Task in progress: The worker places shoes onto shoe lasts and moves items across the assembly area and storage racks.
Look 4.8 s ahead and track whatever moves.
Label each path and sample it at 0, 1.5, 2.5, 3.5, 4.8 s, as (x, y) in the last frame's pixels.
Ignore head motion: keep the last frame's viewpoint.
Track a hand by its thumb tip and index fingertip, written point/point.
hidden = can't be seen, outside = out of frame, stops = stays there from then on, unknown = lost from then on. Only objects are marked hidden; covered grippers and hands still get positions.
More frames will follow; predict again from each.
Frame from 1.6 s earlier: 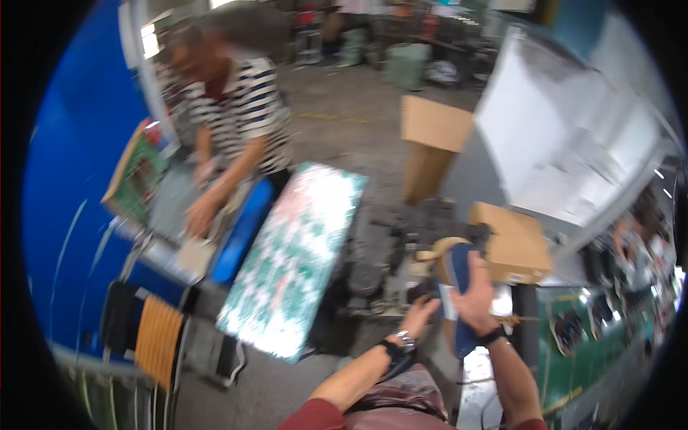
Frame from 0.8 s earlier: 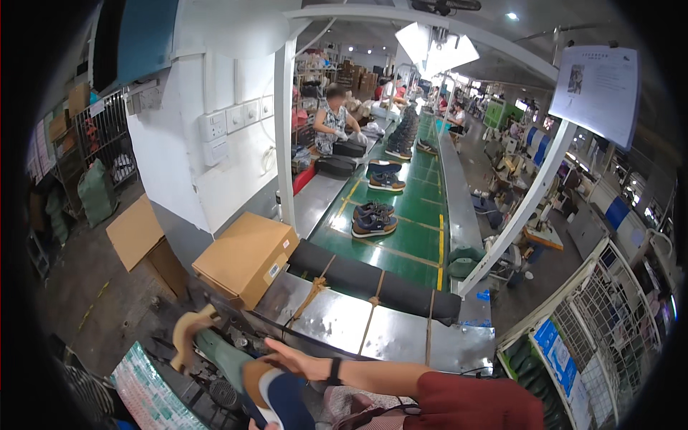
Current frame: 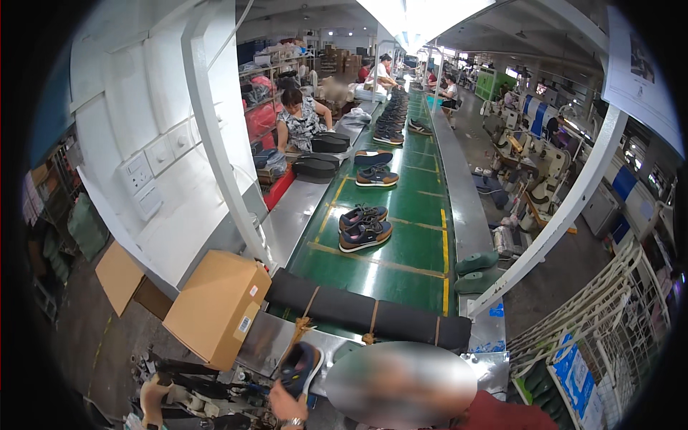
navy and brown sneaker: (300, 369) (331, 372) stops
navy and brown sneaker: hidden hidden outside outside (338, 371)
green shoe last: (346, 353) (397, 373) stops
left hand: (305, 399)/(281, 383) outside outside/(209, 425) outside/(237, 423) (318, 383)/(301, 375)
right hand: (363, 385)/(372, 350) (365, 421)/(373, 400) (216, 425)/(192, 383) outside/(188, 414) (389, 365)/(403, 329)

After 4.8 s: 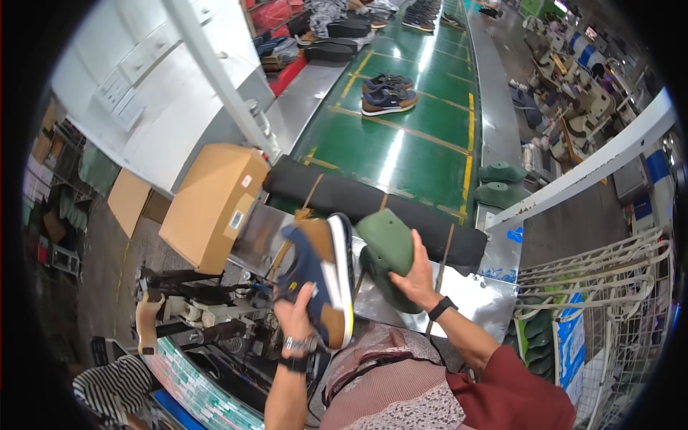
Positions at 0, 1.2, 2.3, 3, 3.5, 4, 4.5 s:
navy and brown sneaker: (304, 224) (354, 131) (366, 145) stops
navy and brown sneaker: (320, 282) (360, 159) (378, 121) stops
green shoe last: (378, 282) (378, 282) (400, 288) outside outside hidden hidden
green shoe last: (391, 256) (396, 292) (409, 326) outside outside hidden hidden
left hand: (309, 288)/(292, 277) (339, 129)/(334, 138) (373, 297)/(370, 303) outside/(504, 428) outside outside outside
right hand: (392, 274)/(413, 232) (381, 296)/(387, 266) (393, 333)/(411, 324) outside outside outside outside

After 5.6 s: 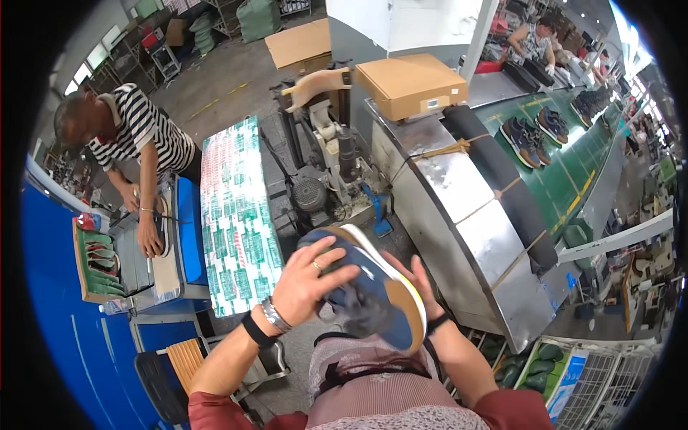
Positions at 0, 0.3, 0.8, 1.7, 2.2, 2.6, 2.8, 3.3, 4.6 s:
navy and brown sneaker: (365, 288) (406, 265) (402, 207) (373, 125) (365, 137) (371, 136) (379, 173) (340, 266) (465, 198)
navy and brown sneaker: (160, 226) (160, 226) (160, 226) (160, 226) (160, 226) (160, 226) (160, 226) (160, 226) (223, 237)
green shoe last: (325, 267) (385, 257) (374, 180) hidden hidden hidden hidden (368, 141) (498, 233)
left hand: (330, 285)/(346, 263) (385, 286)/(389, 253) (386, 241)/(364, 231) (354, 145)/(364, 150) (351, 147)/(375, 141) (361, 150)/(381, 150) (369, 181)/(392, 183) (335, 282)/(324, 262) (230, 244)/(210, 230)
right hand: (416, 263)/(386, 264) (430, 243)/(396, 248) (421, 188)/(402, 188) (347, 125)/(360, 83) (357, 136)/(364, 92) (365, 142)/(374, 89) (407, 146)/(405, 128) (381, 142)/(360, 148) (494, 252)/(513, 238)

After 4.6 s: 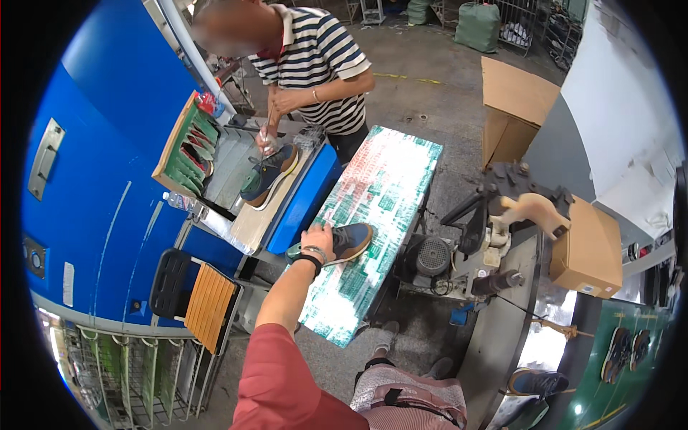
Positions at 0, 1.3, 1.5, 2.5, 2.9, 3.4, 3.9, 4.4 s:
navy and brown sneaker: (536, 383) (536, 383) (536, 383) (536, 383) (536, 383) (536, 383) (531, 381) (580, 343)
navy and brown sneaker: (335, 244) (528, 305) (522, 298) (511, 311) (426, 368) (463, 356) (552, 352) (585, 335)
green shoe last: (296, 252) hidden hidden hidden (504, 297) (541, 357) (497, 425) (514, 403)
left hand: (336, 256)/(329, 228) (506, 330)/(522, 292) (500, 331)/(510, 289) (498, 303)/(510, 312) (405, 364)/(408, 339) (473, 342)/(479, 329) (535, 370)/(538, 349) (598, 319)/(593, 318)
right hand: (504, 427)/(524, 428) (537, 291)/(569, 260) (528, 285)/(556, 247) (512, 317)/(556, 288) (530, 316)/(503, 303) (554, 386)/(549, 349) (497, 424)/(511, 423) (506, 409)/(522, 405)

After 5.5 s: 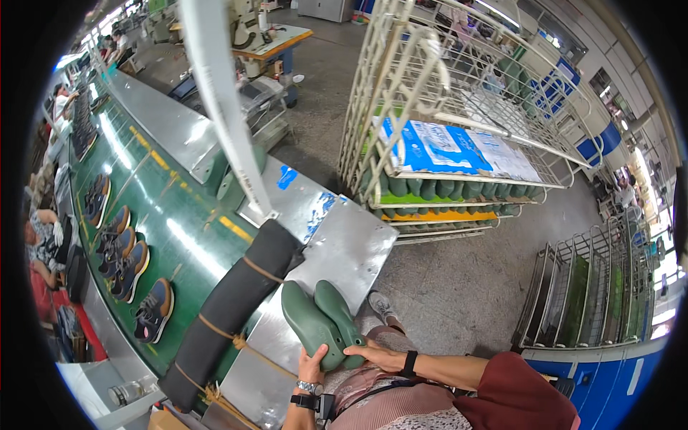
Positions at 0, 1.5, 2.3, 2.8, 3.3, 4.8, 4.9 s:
left hand: (325, 346)/(318, 336) (390, 390)/(380, 395) outside outside outside outside outside
right hand: (345, 352)/(347, 343) (402, 205)/(405, 190) (342, 399)/(340, 383) outside outside outside outside

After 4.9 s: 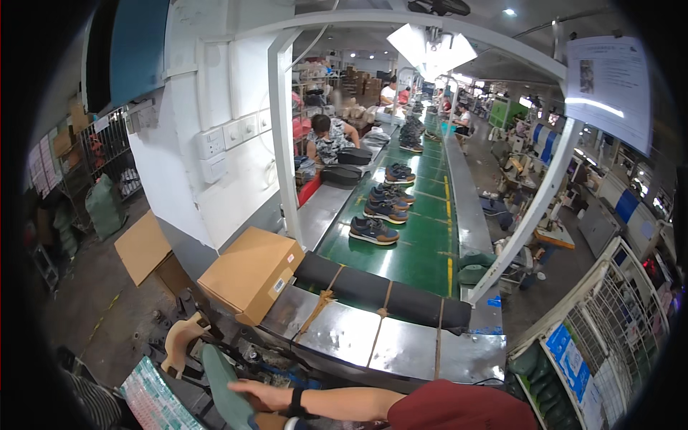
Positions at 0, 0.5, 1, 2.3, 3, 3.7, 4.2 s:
navy and brown sneaker: (277, 424) (320, 374) (358, 322) (346, 336) stops
navy and brown sneaker: hidden hidden hidden outside (243, 368) (241, 374) (253, 378)
green shoe last: (226, 387) (296, 340) (400, 343) (385, 367) stops
left hand: outside (296, 414)/(287, 412) (356, 355)/(341, 337) outside (227, 383)/(231, 371) (240, 395)/(265, 379) (245, 390)/(251, 374)
right hand: (230, 382)/(224, 388) (324, 372)/(304, 328) (408, 361)/(415, 340) (349, 384)/(350, 384) (253, 362)/(227, 323) (249, 377)/(219, 339) (246, 390)/(226, 346)

